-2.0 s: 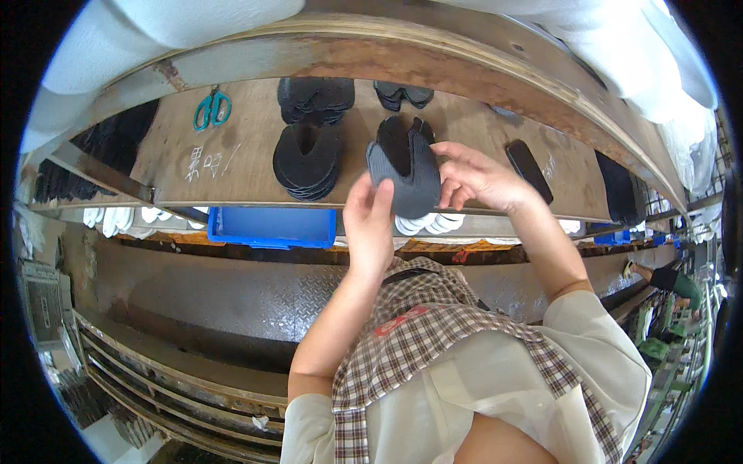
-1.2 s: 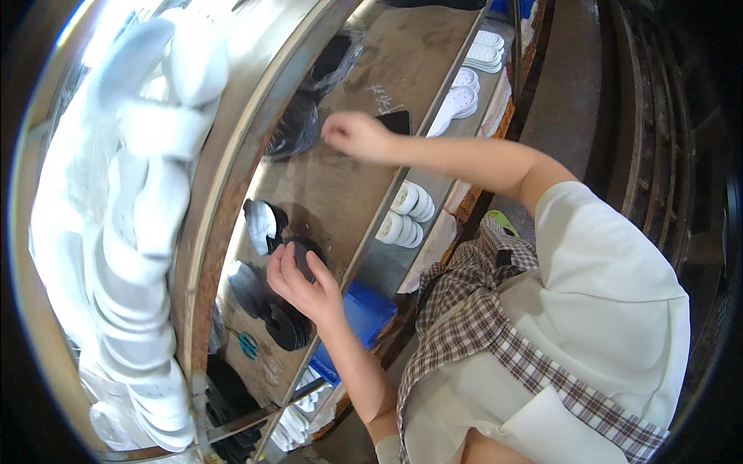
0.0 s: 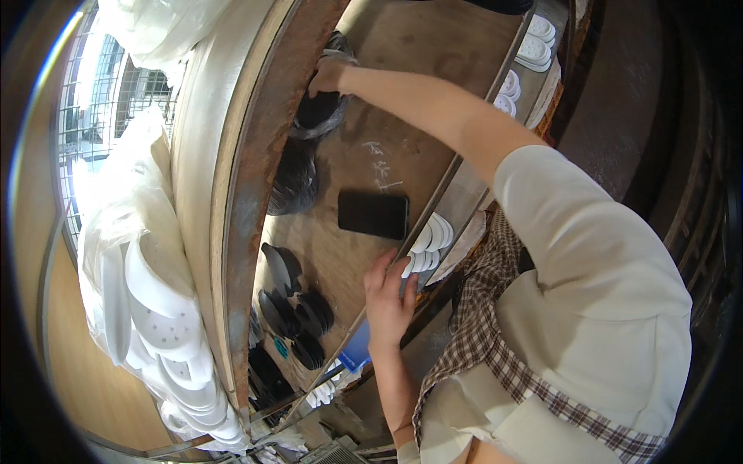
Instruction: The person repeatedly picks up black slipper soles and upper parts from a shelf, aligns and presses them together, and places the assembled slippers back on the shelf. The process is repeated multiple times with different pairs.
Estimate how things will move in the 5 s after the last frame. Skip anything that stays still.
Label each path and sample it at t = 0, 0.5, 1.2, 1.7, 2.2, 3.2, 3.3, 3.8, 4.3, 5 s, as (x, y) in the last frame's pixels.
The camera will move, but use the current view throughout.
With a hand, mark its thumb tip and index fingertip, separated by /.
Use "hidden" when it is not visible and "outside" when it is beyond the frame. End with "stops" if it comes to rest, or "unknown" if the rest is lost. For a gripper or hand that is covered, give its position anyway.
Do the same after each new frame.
bundle of black mesh uppers: (317, 107) (340, 87) (342, 168) (371, 222) (340, 263) (329, 292) (329, 295) (392, 326) (363, 327) (336, 328)
small black heel piece: hidden hidden hidden hidden hidden (322, 246) (321, 241) (313, 201) (297, 207) (297, 207)
large black mesh upper: hidden hidden hidden hidden hidden hidden hidden (382, 314) (359, 311) (329, 282)
left hand: (414, 276)/(407, 260) (421, 259)/(413, 242) (318, 174)/(362, 130) (347, 221)/(369, 193) (362, 258)/(358, 230) (373, 281)/(353, 281) (371, 288)/(354, 285) (389, 370)/(381, 346) (370, 363)/(364, 341) (355, 342)/(351, 320)
right hand: (308, 96)/(313, 74) (375, 76)/(365, 52) (425, 129)/(397, 135) (408, 172)/(391, 194) (373, 197)/(354, 221) (313, 265)/(302, 247) (305, 250)/(298, 234) (328, 200)/(315, 205) (333, 254)/(317, 231) (308, 210)/(307, 218)

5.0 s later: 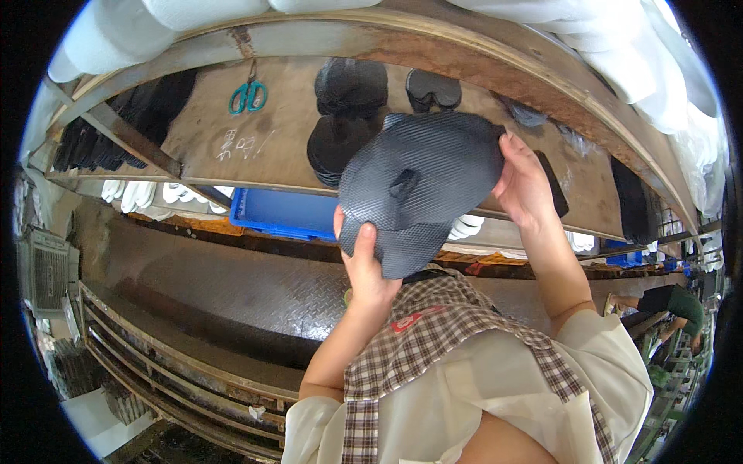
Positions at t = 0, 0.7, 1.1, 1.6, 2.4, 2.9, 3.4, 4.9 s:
bundle of black mesh uppers: (401, 203) (376, 232) (389, 211) (407, 191) (375, 232) (385, 221) (431, 174) (436, 177)
black U-shaped piece: hidden (387, 227) (394, 207) (400, 191) (432, 145) (437, 143) hidden hidden
left hand: (366, 227)/(345, 198) (351, 271)/(325, 245) (363, 242)/(334, 219) (381, 233)/(362, 205) (334, 267)/(322, 238) (352, 255)/(326, 227) (358, 236)/(395, 178) (412, 189)/(425, 175)
right hand: (510, 134)/(495, 131) (473, 40)/(462, 38) (450, 47)/(446, 52) (399, 230)/(409, 175) (458, 169)/(441, 137) (443, 178)/(443, 133) (457, 178)/(449, 144) (462, 151)/(457, 125)

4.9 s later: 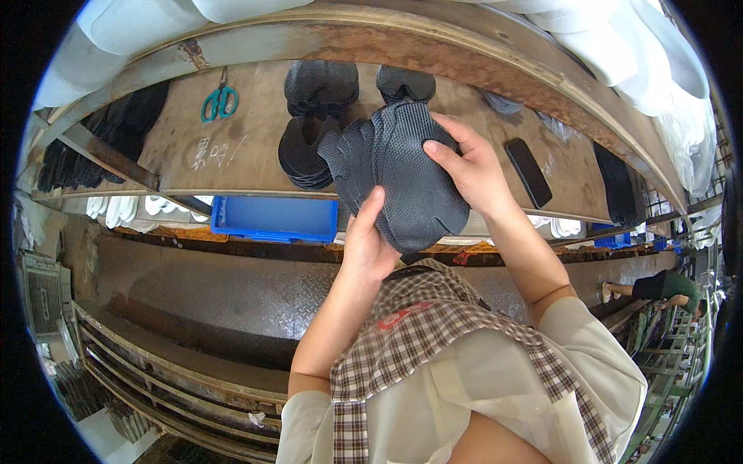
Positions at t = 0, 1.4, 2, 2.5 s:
bundle of black mesh uppers: (401, 174) (355, 202) stops
black U-shaped piece: hidden (389, 210) (406, 219) (408, 132)
left hand: (376, 188)/(391, 172) (348, 219)/(346, 197) (343, 221)/(343, 198) (350, 224)/(346, 199)
right hand: (426, 145)/(420, 118) (404, 96)/(400, 81) (430, 248)/(425, 202) (416, 152)/(417, 117)

